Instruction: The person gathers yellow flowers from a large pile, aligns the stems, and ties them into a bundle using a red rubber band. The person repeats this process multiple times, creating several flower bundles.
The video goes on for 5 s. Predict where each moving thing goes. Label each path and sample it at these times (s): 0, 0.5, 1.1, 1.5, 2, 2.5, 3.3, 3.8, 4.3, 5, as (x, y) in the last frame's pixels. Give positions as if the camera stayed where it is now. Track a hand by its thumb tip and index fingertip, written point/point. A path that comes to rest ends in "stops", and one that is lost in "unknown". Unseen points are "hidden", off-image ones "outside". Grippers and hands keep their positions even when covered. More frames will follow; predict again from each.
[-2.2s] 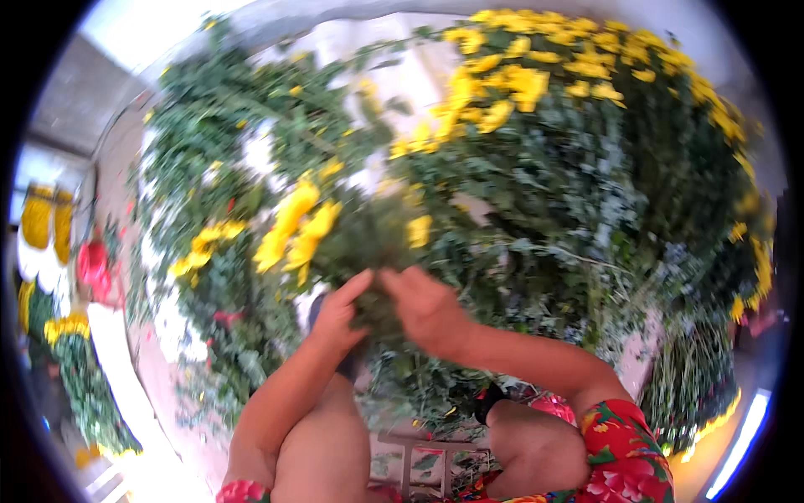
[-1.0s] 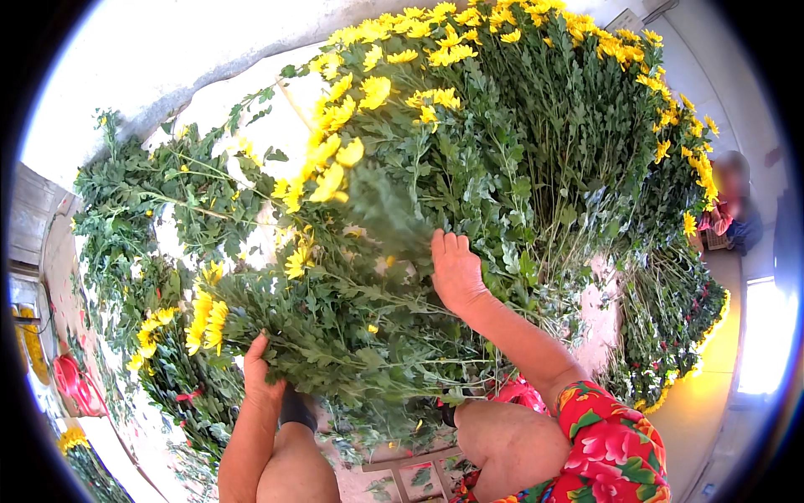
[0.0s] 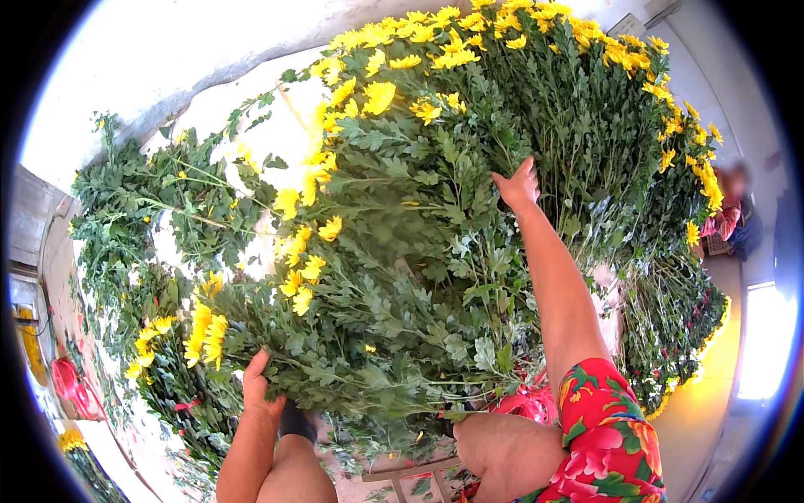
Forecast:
bunch of yellow chrysanthemums: (308, 358) (302, 361) (292, 370) (292, 372) (290, 369) (283, 356) (273, 346) (275, 344) (275, 344) (281, 382)
leafy yellow flower stem: (446, 145) (429, 142) (362, 269) (362, 293) (358, 301) (303, 316) (306, 306) (305, 303) hidden hidden
left hand: (263, 349)/(275, 337) (263, 348)/(278, 335) (255, 358)/(269, 347) (255, 359)/(269, 348) (259, 355)/(276, 345) (272, 341)/(289, 331) (281, 340)/(300, 329) (289, 342)/(307, 331) (291, 352)/(306, 340) (262, 370)/(275, 356)
right hand: (500, 173)/(524, 158) (509, 223)/(507, 207) (460, 311)/(453, 297) (442, 322)/(445, 296) (426, 317)/(416, 303) (390, 352)/(375, 334) (346, 340)/(337, 325) (338, 340)/(334, 327) (333, 343)/(344, 344) (366, 348)/(353, 340)

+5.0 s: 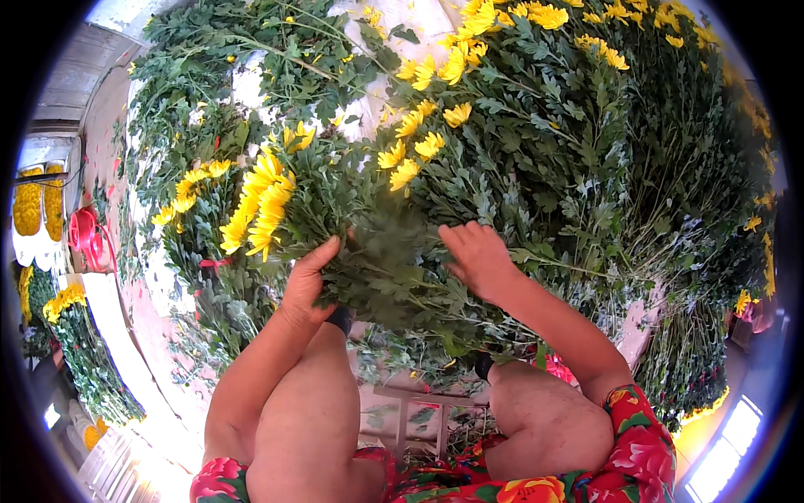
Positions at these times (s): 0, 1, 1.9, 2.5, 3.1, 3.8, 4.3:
bunch of yellow chrysanthemums: (352, 258) (345, 221) (356, 242) (367, 234) (384, 208) (397, 206) hidden
leafy yellow flower stem: hidden hidden (458, 194) (480, 185) (463, 145) hidden hidden
left hand: (335, 237)/(355, 226) (305, 206)/(370, 194) (344, 216)/(369, 208) (356, 215)/(380, 207) (381, 221)/(400, 202) (439, 263)/(452, 213) unknown
right hand: (454, 250)/(446, 237) (456, 294)/(429, 263) (480, 241)/(480, 219) (506, 245)/(504, 219) (491, 227)/(479, 190) (451, 269)/(460, 225) (581, 345)/(590, 327)

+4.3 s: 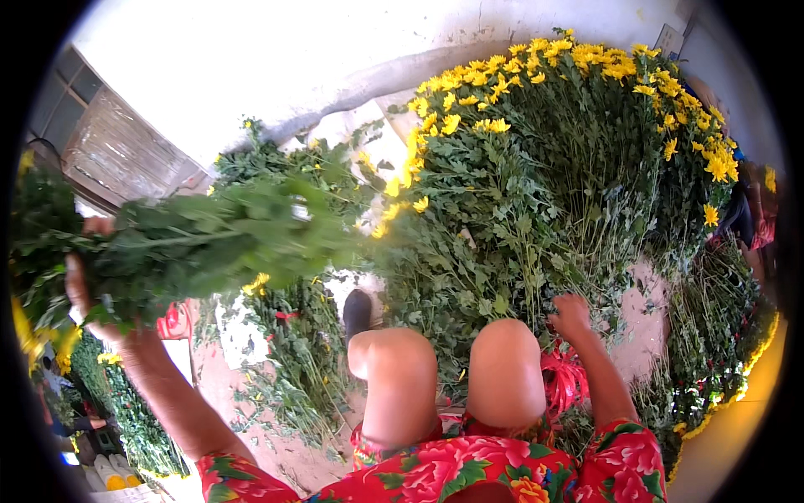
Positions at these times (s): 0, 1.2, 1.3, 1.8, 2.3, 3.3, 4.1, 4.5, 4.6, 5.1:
bunch of yellow chrysanthemums: (157, 251) (544, 384) (531, 377) (510, 379) (479, 401) (470, 330) (440, 309) (395, 294) (380, 293) (440, 314)
red plastic tie strip: hidden hidden hidden hidden (572, 354) (600, 398) (488, 385) (478, 372) (476, 367) (447, 387)
left hand: (82, 254)/(105, 220) (453, 438)/(493, 367) (460, 418)/(476, 361) (481, 406)/(491, 359) (458, 417)/(452, 394) (424, 401)/(429, 372) (430, 386)/(431, 356) (401, 385)/(396, 359) (395, 383)/(391, 359) (434, 395)/(432, 359)
right hand: (546, 316)/(550, 303) (512, 402)/(516, 376) (513, 403)/(519, 379) (588, 390)/(587, 391) (573, 363)/(571, 362) (603, 384)/(604, 385) (539, 386)/(539, 381) (560, 363)/(561, 359) (578, 365)/(580, 359) (468, 398)/(467, 379)

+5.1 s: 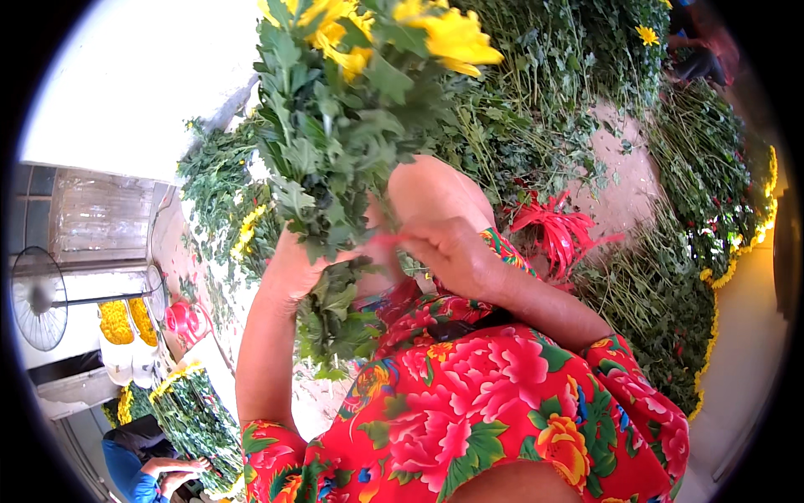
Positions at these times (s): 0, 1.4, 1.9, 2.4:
bunch of yellow chrysanthemums: (337, 163) (427, 249) (424, 257) (425, 256)
red plastic tie strip: (383, 241) (396, 235) (413, 232) (403, 240)
left hand: (362, 248)/(355, 216) (378, 229)/(369, 225) (398, 227)/(405, 231) (403, 235)/(403, 234)
right hand: (415, 251)/(410, 232) (413, 224)/(418, 223) (405, 214)/(402, 213) (416, 226)/(406, 214)

